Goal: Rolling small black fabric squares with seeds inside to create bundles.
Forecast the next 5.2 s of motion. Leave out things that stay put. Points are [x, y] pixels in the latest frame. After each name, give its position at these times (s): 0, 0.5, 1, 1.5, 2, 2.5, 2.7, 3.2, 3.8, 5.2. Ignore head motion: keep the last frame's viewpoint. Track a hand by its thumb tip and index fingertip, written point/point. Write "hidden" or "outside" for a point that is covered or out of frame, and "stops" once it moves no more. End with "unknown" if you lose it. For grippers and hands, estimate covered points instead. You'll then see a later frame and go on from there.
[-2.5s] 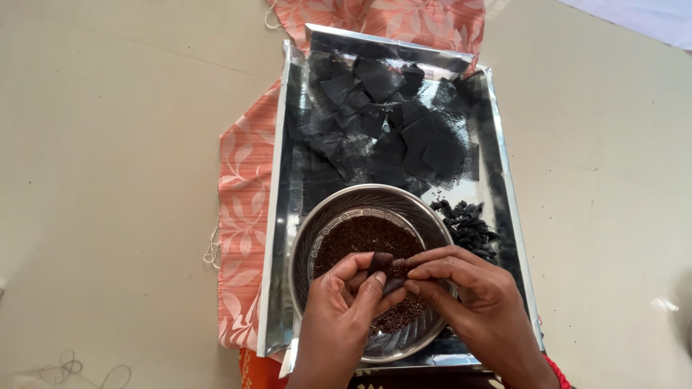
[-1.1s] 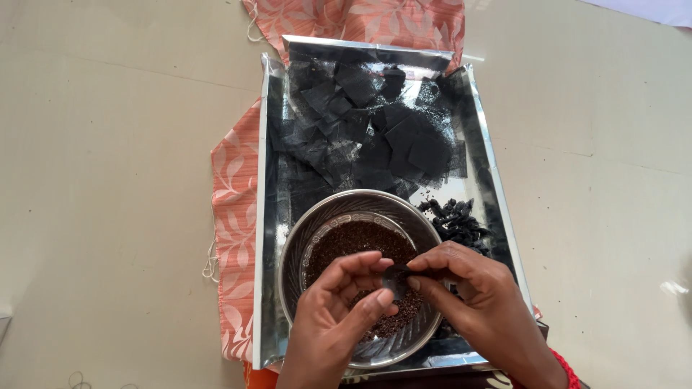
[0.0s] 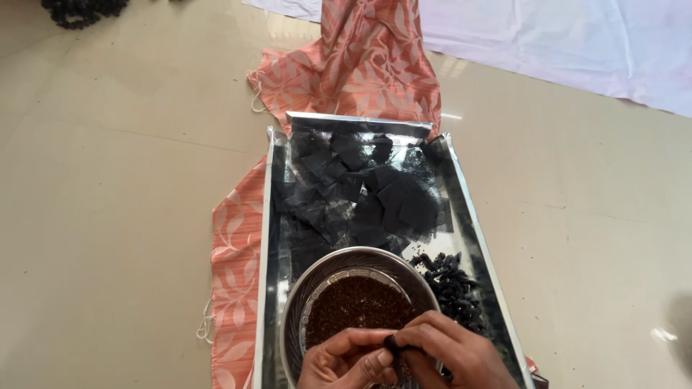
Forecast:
small black fabric seed bundle: [393, 345] [388, 351] [386, 347] [387, 354] [396, 374] [386, 355] [392, 350] [396, 346] [397, 361] [399, 380]
left hand: [382, 353]/[389, 333] [383, 356]/[383, 344] [381, 346]/[382, 333] [378, 353]/[383, 341] [379, 369]/[385, 356] [380, 357]/[380, 340] [388, 362]/[386, 349] [394, 362]/[394, 348] [396, 372]/[394, 358] [378, 385]/[383, 366]
right hand: [408, 354]/[402, 341] [403, 361]/[392, 346] [405, 355]/[395, 345] [393, 368]/[388, 347] [406, 375]/[406, 370] [393, 385]/[384, 361] [398, 365]/[396, 359] [408, 352]/[397, 341] [407, 365]/[405, 361] outside/[398, 368]

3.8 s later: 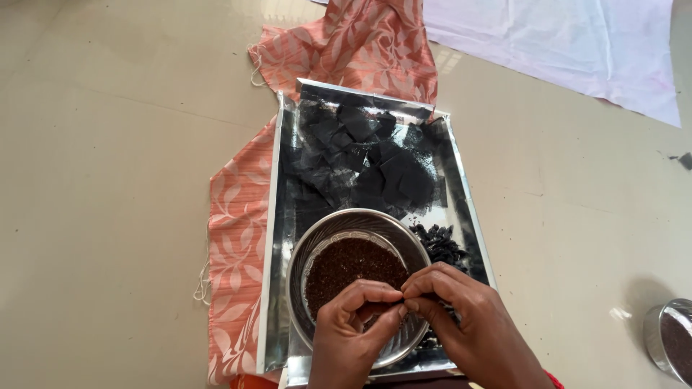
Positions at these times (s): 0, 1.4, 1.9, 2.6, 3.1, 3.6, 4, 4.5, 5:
small black fabric seed bundle: [403, 300] [407, 312] [408, 316] [410, 324] [408, 324] [412, 322] [410, 319] [416, 332] [408, 329]
left hand: [401, 311]/[400, 298] [387, 318]/[391, 303] [394, 322]/[398, 303] [395, 322]/[402, 316] [396, 324]/[400, 315] [406, 334]/[408, 324] [398, 326]/[399, 320] [412, 341]/[413, 336] [397, 333]/[399, 324]
right hand: [413, 302]/[411, 300] [418, 326]/[407, 301] [411, 332]/[401, 303] [416, 330]/[410, 321] [425, 340]/[396, 304] [423, 325]/[418, 318] [425, 337]/[414, 300] [427, 326]/[436, 338] [431, 351]/[405, 312]

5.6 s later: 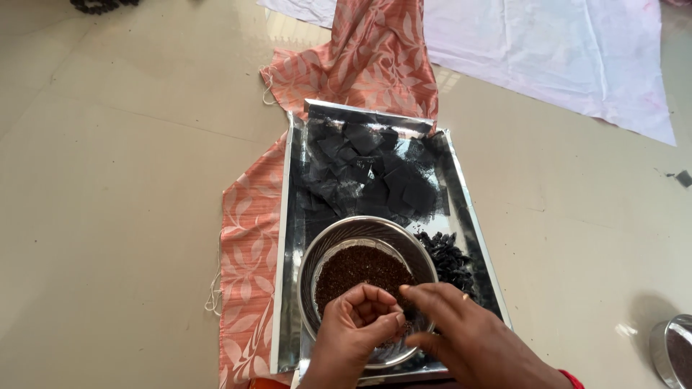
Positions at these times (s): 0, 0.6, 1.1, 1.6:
small black fabric seed bundle: [408, 312] [418, 326] [404, 331] [417, 332]
left hand: [400, 317]/[394, 309] [413, 330]/[409, 325] [401, 329]/[392, 315] [418, 335]/[409, 332]
right hand: [418, 332]/[416, 308] [420, 321]/[431, 337] [421, 347]/[408, 317] [424, 327]/[426, 350]

